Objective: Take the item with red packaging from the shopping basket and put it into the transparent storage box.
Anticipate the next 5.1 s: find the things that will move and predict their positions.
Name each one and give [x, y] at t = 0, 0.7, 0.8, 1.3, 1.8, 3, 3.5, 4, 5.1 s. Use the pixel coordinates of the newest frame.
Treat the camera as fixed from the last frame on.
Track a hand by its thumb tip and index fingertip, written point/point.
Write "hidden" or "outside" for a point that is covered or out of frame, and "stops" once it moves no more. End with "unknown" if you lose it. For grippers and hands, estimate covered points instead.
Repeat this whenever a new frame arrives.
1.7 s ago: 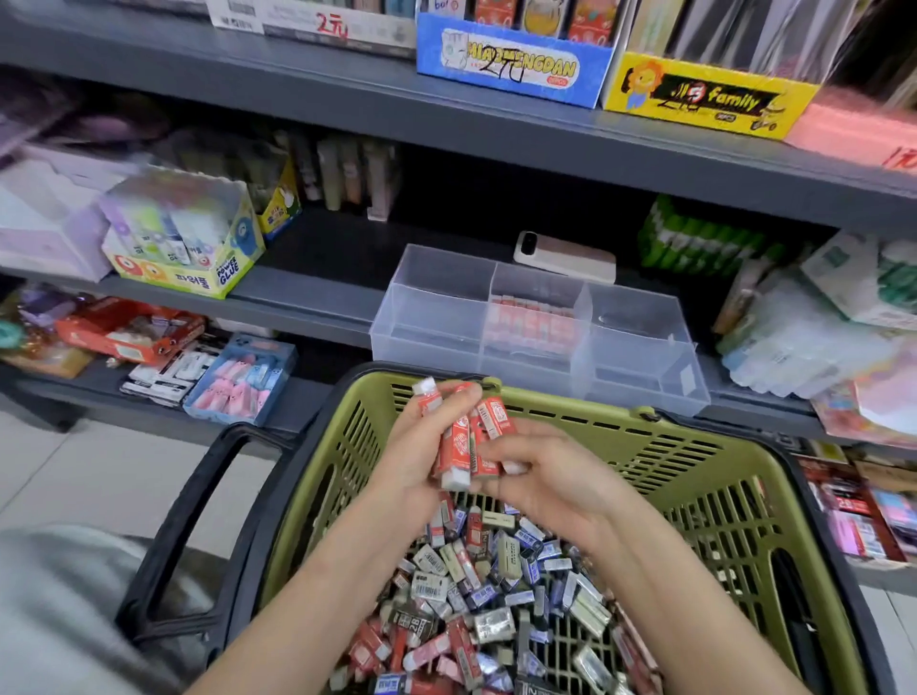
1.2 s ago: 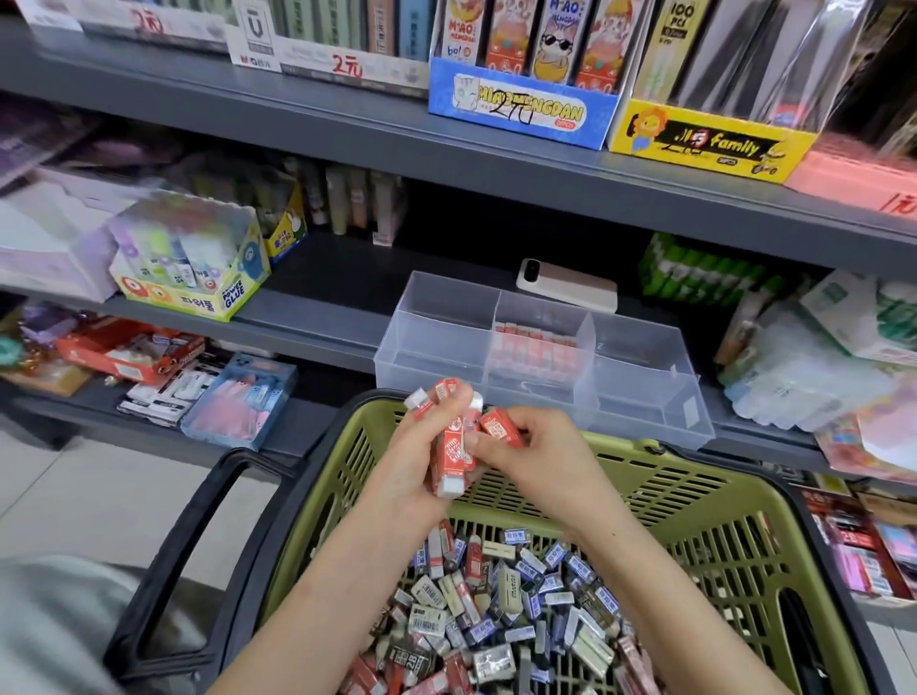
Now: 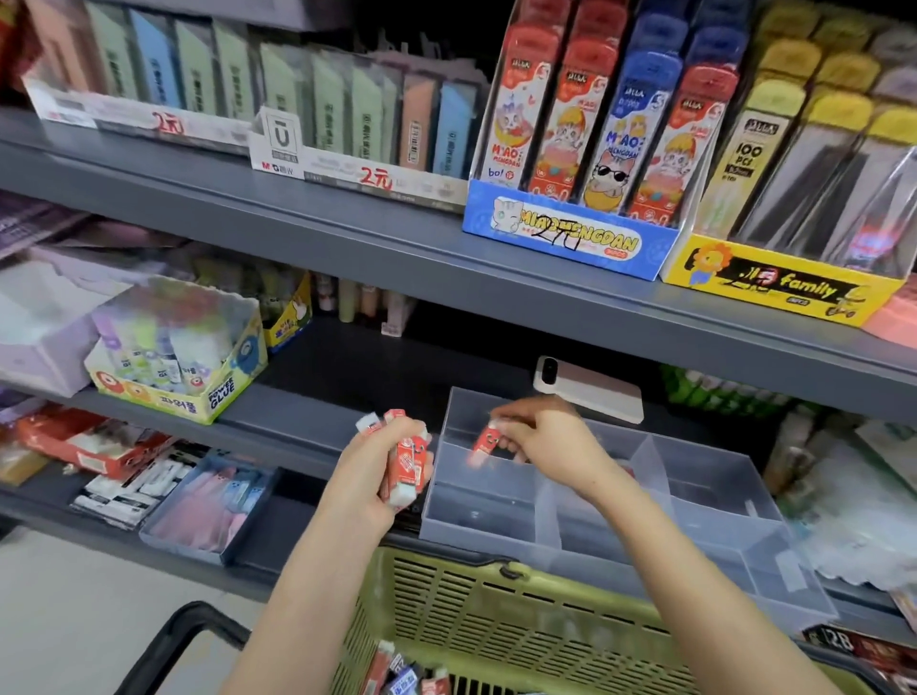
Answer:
bunch of red-wrapped erasers: [400, 457] [393, 447] [390, 444] [390, 449] [394, 448] [421, 450] [417, 453] [420, 460] [391, 452]
red-wrapped eraser: [484, 444] [447, 450] stops
red-wrapped eraser: hidden hidden hidden [484, 409] [464, 452] stops
red-wrapped eraser: hidden hidden hidden hidden hidden [583, 445] [559, 455] hidden hidden
red-wrapped eraser: hidden hidden hidden hidden hidden hidden hidden [453, 431] [479, 454]
left hand: [425, 431]/[417, 434] [411, 408]/[410, 410] [400, 398]/[402, 403] [404, 397]/[403, 410] [403, 399]/[404, 410] [460, 409]/[437, 423] [437, 406]/[437, 417] [430, 402]/[455, 436] [391, 391]/[411, 423]
right hand: [500, 423]/[490, 422] [476, 414]/[470, 423] [449, 394]/[440, 406] [492, 396]/[489, 390] [484, 442]/[483, 440] [603, 425]/[598, 418] [573, 446]/[559, 453] [451, 422]/[458, 415] [485, 433]/[485, 435]

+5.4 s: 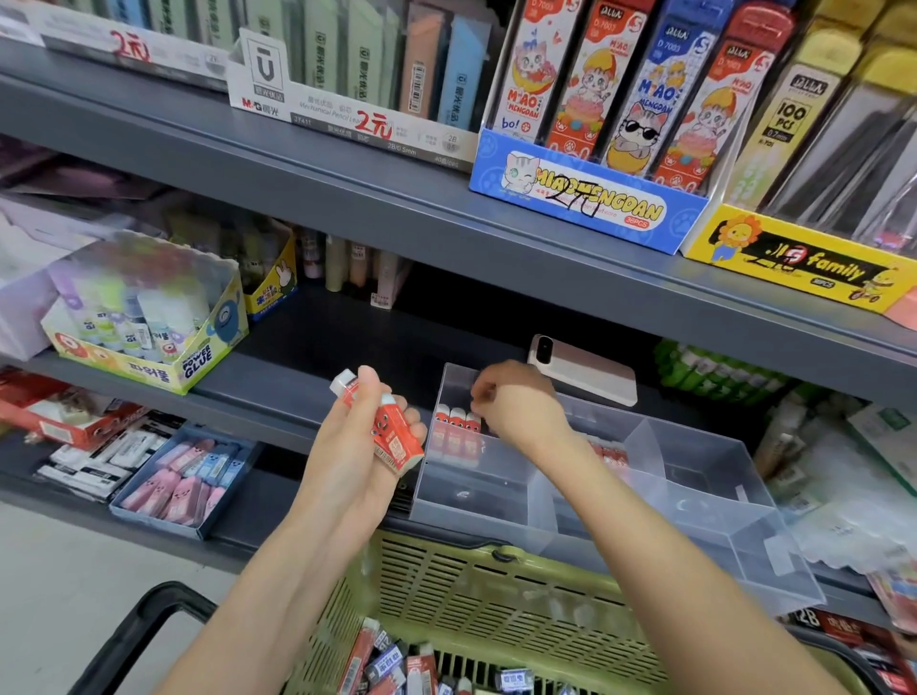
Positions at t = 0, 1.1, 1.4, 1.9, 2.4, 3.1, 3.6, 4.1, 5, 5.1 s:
bunch of red-wrapped erasers: [387, 427] [386, 431] [396, 435] [399, 431] [406, 463] hidden hidden hidden hidden hidden
red-wrapped eraser: hidden [498, 419] [492, 435] stops
red-wrapped eraser: hidden hidden hidden hidden [442, 417] [574, 436] hidden hidden hidden hidden
red-wrapped eraser: hidden hidden hidden hidden hidden [486, 427] [513, 448] [535, 425] [520, 448] [520, 448]
left hand: [367, 366]/[390, 388] [374, 375]/[398, 398] [368, 367]/[421, 386] [392, 366]/[419, 393] [457, 397]/[459, 403] [505, 420]/[480, 386] [539, 444]/[504, 390] [480, 429]/[458, 395] [463, 452]/[455, 414] [455, 465]/[449, 428]
right hand: [483, 394]/[476, 395] [496, 412]/[496, 395] [493, 415]/[483, 407] [491, 405]/[482, 402] [453, 399]/[441, 390] [569, 425]/[568, 429] [551, 392]/[546, 396] [531, 398]/[530, 381] [536, 436]/[539, 444] [545, 468]/[541, 472]

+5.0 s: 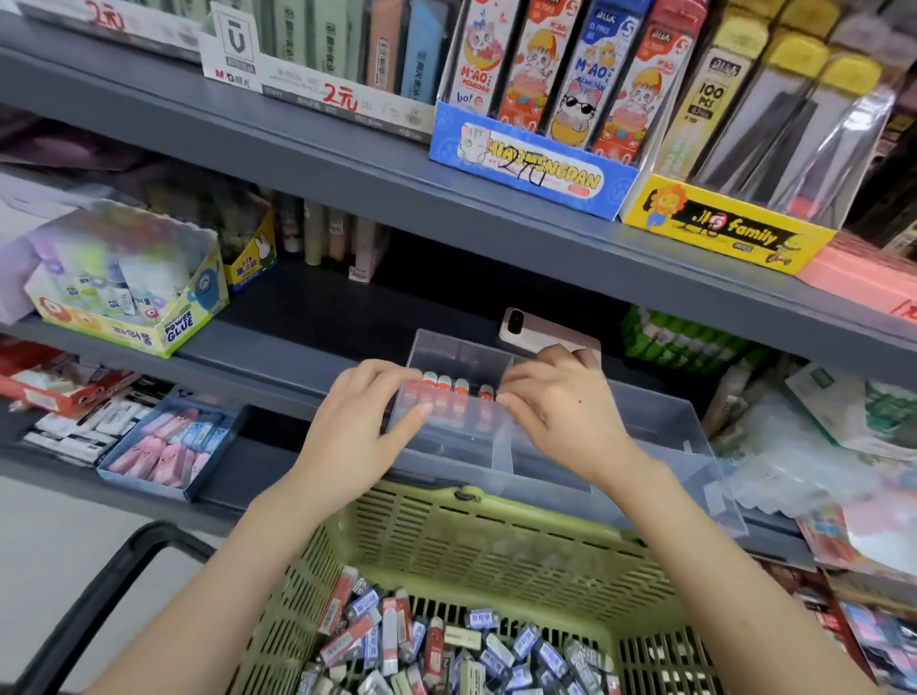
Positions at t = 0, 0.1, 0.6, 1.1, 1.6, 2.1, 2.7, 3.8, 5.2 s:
bunch of red-wrapped erasers: hidden hidden hidden [403, 607] [421, 603] [394, 644] [367, 637] [477, 663] [476, 686]
red-wrapped eraser: [434, 645] [434, 645] [434, 645] [481, 641] [513, 637] hidden hidden hidden hidden
left hand: [429, 402]/[424, 370] [421, 413]/[418, 383] [361, 519]/[362, 498] [421, 609]/[402, 589] [430, 628]/[421, 579] [447, 621]/[441, 609] [438, 627]/[417, 611] [525, 686]/[509, 636] [525, 670]/[509, 645]
right hand: [497, 389]/[502, 399] [501, 414]/[500, 420] [414, 668]/[434, 597] [449, 665]/[467, 588] [478, 655]/[494, 589] [424, 679]/[437, 576] [420, 693]/[430, 674] outside [578, 681]/[575, 652]

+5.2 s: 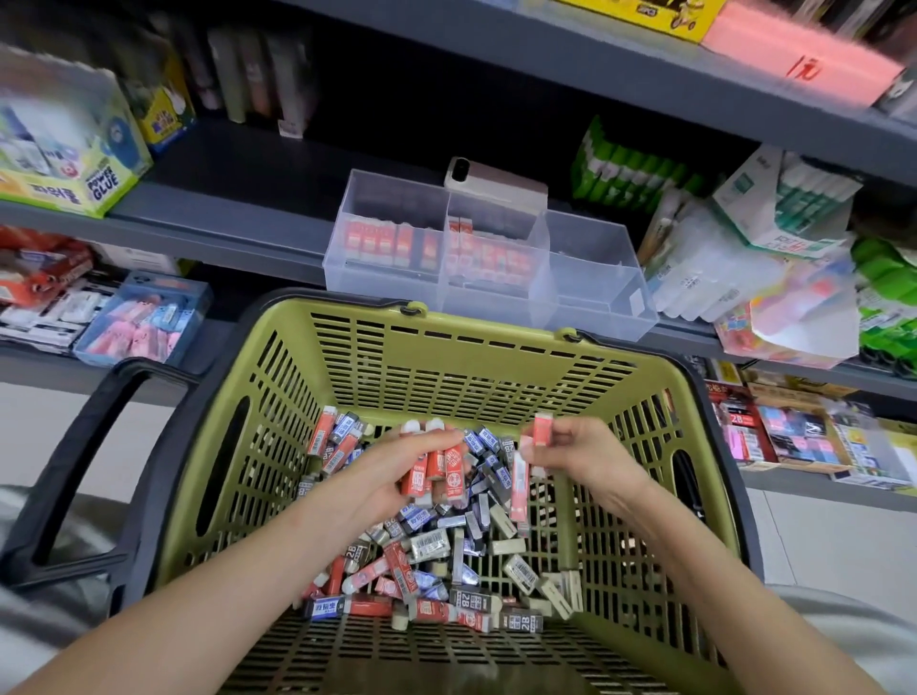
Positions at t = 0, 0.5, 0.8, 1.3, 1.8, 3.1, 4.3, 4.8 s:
bunch of red-wrapped erasers: [434, 463] [418, 414] [399, 357] [385, 220] [386, 199] [307, 203] stops
long red-wrapped eraser: [520, 487] [436, 412] [423, 328] [406, 189] [402, 168] hidden hidden hidden
red-wrapped eraser: [542, 434] [461, 345] [486, 298] [519, 218] [478, 237] hidden hidden hidden
red-wrapped eraser: hidden hidden hidden hidden hidden [436, 216] [420, 201] [414, 219]
left hand: [470, 443]/[462, 438] [462, 399]/[462, 366] [422, 338]/[434, 327] [408, 187]/[419, 189] [404, 158]/[413, 167] [301, 148]/[327, 159] stops
right hand: [519, 455]/[516, 436] [435, 359]/[433, 356] [463, 292]/[464, 277] [518, 205]/[540, 193] [465, 228]/[483, 233] [432, 215]/[426, 212] [418, 203]/[421, 187] [409, 206]/[411, 201]

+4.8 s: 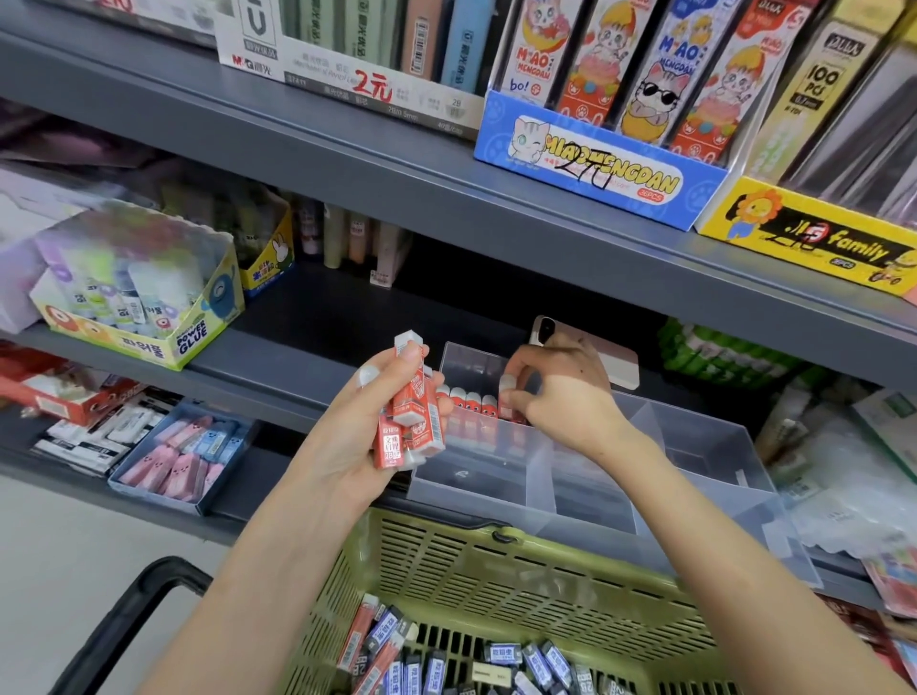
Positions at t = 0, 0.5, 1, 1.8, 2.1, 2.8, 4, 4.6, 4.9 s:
bunch of red-wrapped erasers: [408, 406] [409, 407] [419, 413] [487, 450] [505, 449] [518, 460] [515, 462] [365, 419] [360, 410]
red-wrapped eraser: [507, 398] [508, 422] hidden hidden hidden hidden hidden hidden hidden
red-wrapped eraser: hidden hidden hidden hidden hidden hidden [571, 448] [460, 386] [440, 400]
left hand: [417, 360]/[429, 349] [421, 360]/[428, 346] [450, 351]/[457, 359] [532, 420]/[529, 396] [546, 412]/[539, 392] [571, 417]/[557, 418] [588, 428]/[567, 423] [359, 339]/[379, 354] [351, 342]/[377, 350]
right hand: [503, 384]/[505, 378] [506, 389]/[507, 385] [468, 364]/[452, 340] [602, 405]/[606, 400] [594, 419]/[587, 415] [650, 393]/[636, 388] [576, 410]/[562, 433] [468, 372]/[465, 358] [443, 390]/[449, 385]

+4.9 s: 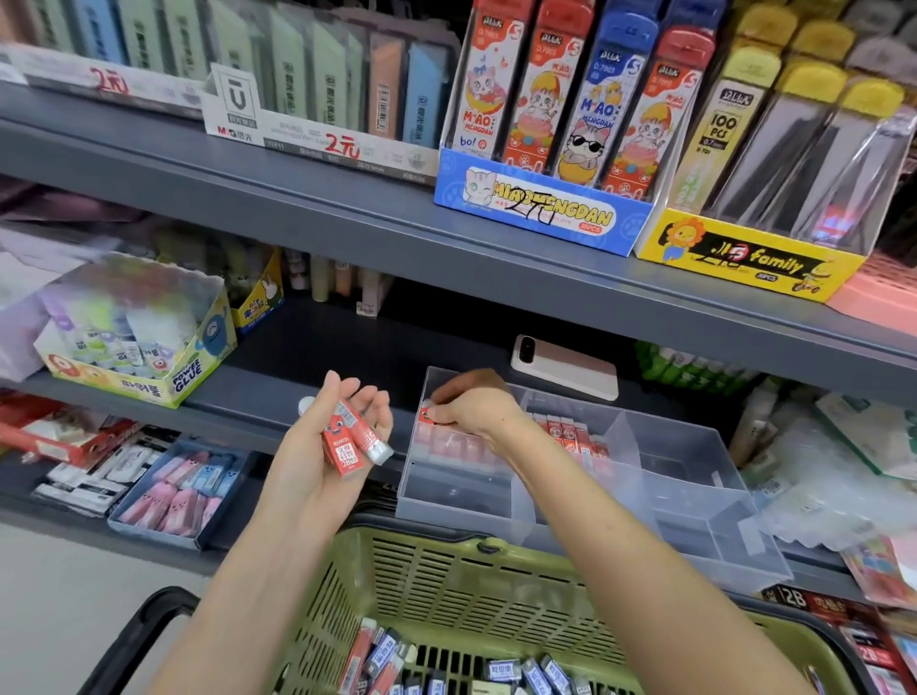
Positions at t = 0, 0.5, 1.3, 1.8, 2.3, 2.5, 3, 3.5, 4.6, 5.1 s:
bunch of red-wrapped erasers: [347, 434] [354, 443] [488, 461] [500, 459] [513, 455] [528, 455] hidden hidden hidden hidden
red-wrapped eraser: hidden [381, 418] [585, 437] [589, 439] hidden hidden hidden hidden hidden hidden
red-wrapped eraser: hidden hidden hidden hidden hidden hidden [543, 430] [444, 419] stops
red-wrapped eraser: hidden hidden hidden hidden hidden hidden [467, 432] [368, 433] [461, 423] [461, 437]
left hand: [335, 372]/[362, 377] [343, 373]/[380, 360] [509, 428]/[523, 425] [517, 432]/[528, 429] [531, 427]/[537, 422] [542, 423]/[549, 420] [493, 407]/[510, 399] [384, 398]/[387, 415] [464, 477]/[425, 393] [466, 501]/[427, 408]
right hand: [428, 412]/[434, 407] [390, 426]/[400, 445] [577, 411]/[599, 421] [580, 412]/[595, 428] [606, 427]/[617, 465] [594, 440]/[581, 459] [552, 433]/[547, 417] [456, 410]/[449, 406] [464, 398]/[464, 403] [485, 456]/[481, 436]

